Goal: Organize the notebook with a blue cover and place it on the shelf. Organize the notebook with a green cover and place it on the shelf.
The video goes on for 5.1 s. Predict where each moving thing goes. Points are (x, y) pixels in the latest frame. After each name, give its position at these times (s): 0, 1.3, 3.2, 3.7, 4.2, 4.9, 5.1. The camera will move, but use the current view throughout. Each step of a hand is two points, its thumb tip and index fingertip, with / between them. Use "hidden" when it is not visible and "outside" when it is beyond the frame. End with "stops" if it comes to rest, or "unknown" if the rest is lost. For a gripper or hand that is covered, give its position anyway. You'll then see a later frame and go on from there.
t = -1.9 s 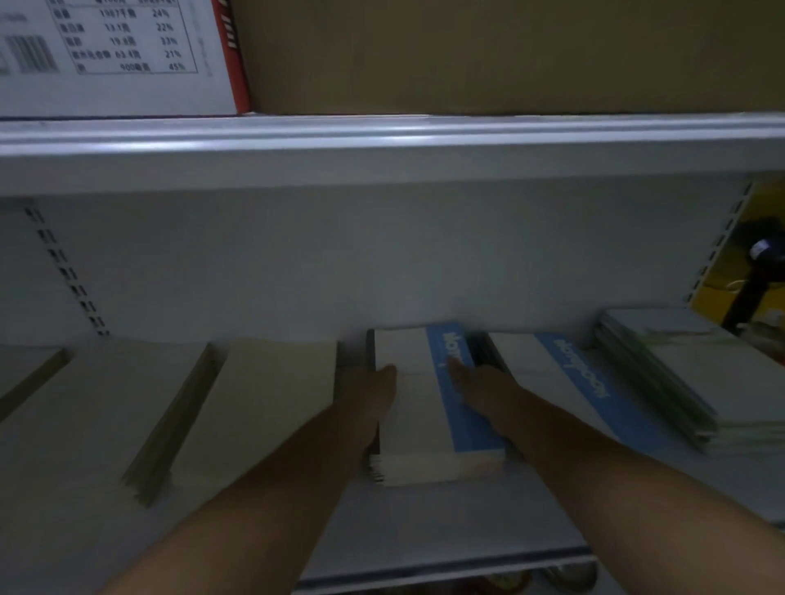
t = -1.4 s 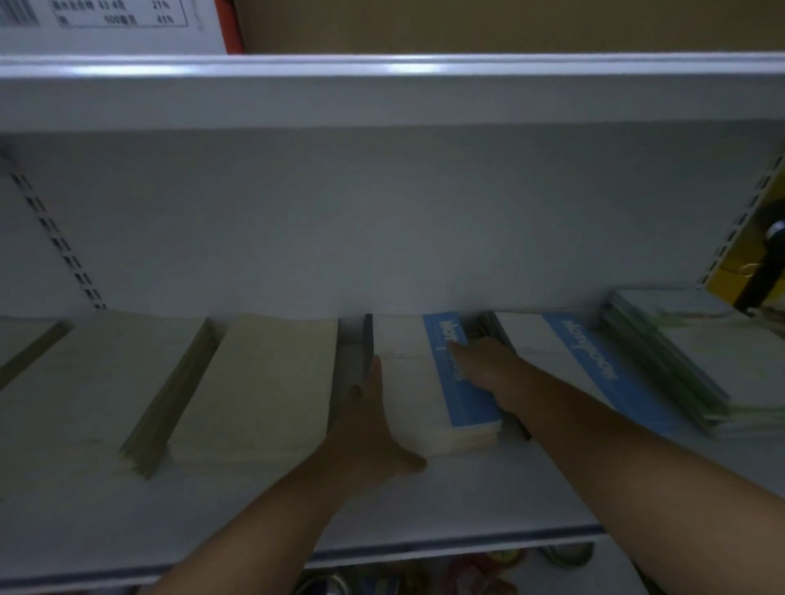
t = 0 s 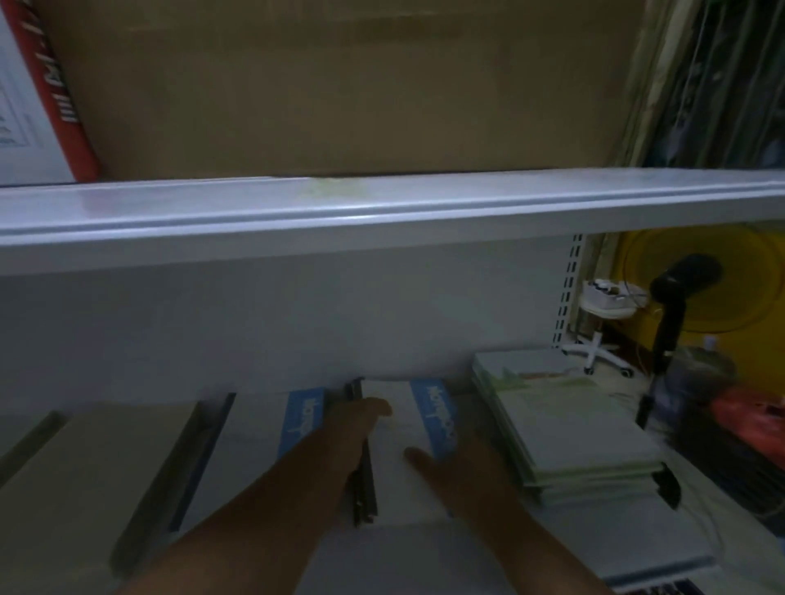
stack of white notebooks with blue stripe: (255, 450) (255, 450) hidden hidden (271, 465) (254, 462) (254, 462)
stack of white notebooks with blue stripe: (407, 444) (423, 467) hidden (388, 446) (381, 447) stops
left hand: (393, 406)/(382, 412) (375, 444)/(361, 409) unknown
right hand: (398, 443)/(449, 421) (465, 473)/(471, 442) unknown

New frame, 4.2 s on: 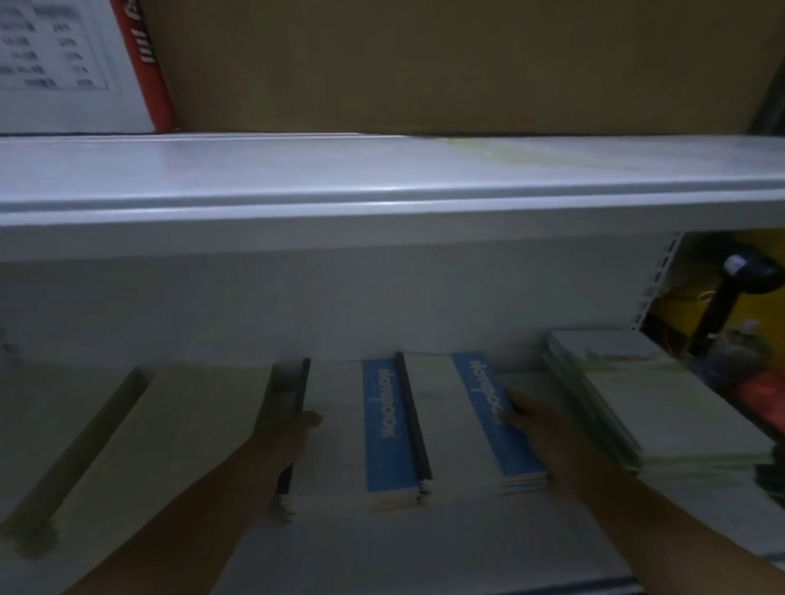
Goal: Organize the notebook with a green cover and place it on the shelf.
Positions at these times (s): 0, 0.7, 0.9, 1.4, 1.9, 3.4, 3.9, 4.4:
stack of green landscape-cover notebooks: (650, 405) (637, 407) (644, 409) (671, 410) (695, 428) hidden hidden hidden
left hand: (325, 419)/(308, 414) (657, 433)/(635, 424) (639, 400)/(628, 416) (682, 424)/(635, 407) (747, 462)/(675, 412) unknown
right hand: (495, 410)/(487, 393) (666, 375)/(671, 398) (653, 371)/(655, 396) (704, 391)/(708, 391) (728, 424)/(753, 404) unknown

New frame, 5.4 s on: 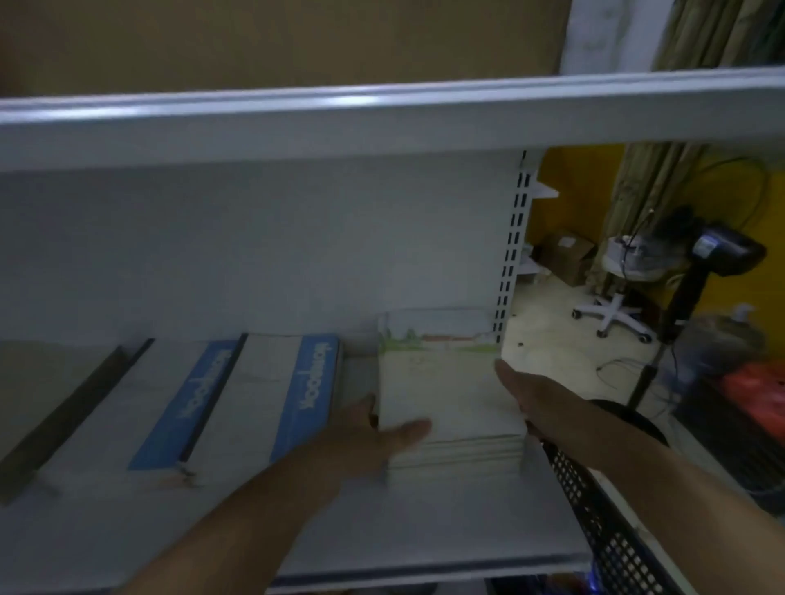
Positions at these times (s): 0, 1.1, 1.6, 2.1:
left hand: (439, 425)/(409, 405) (409, 465)/(393, 442) (384, 321)/(391, 331) (399, 315)/(402, 334)
right hand: (487, 360)/(486, 396) (473, 449)/(480, 406) (483, 324)/(456, 346) (472, 336)/(458, 350)

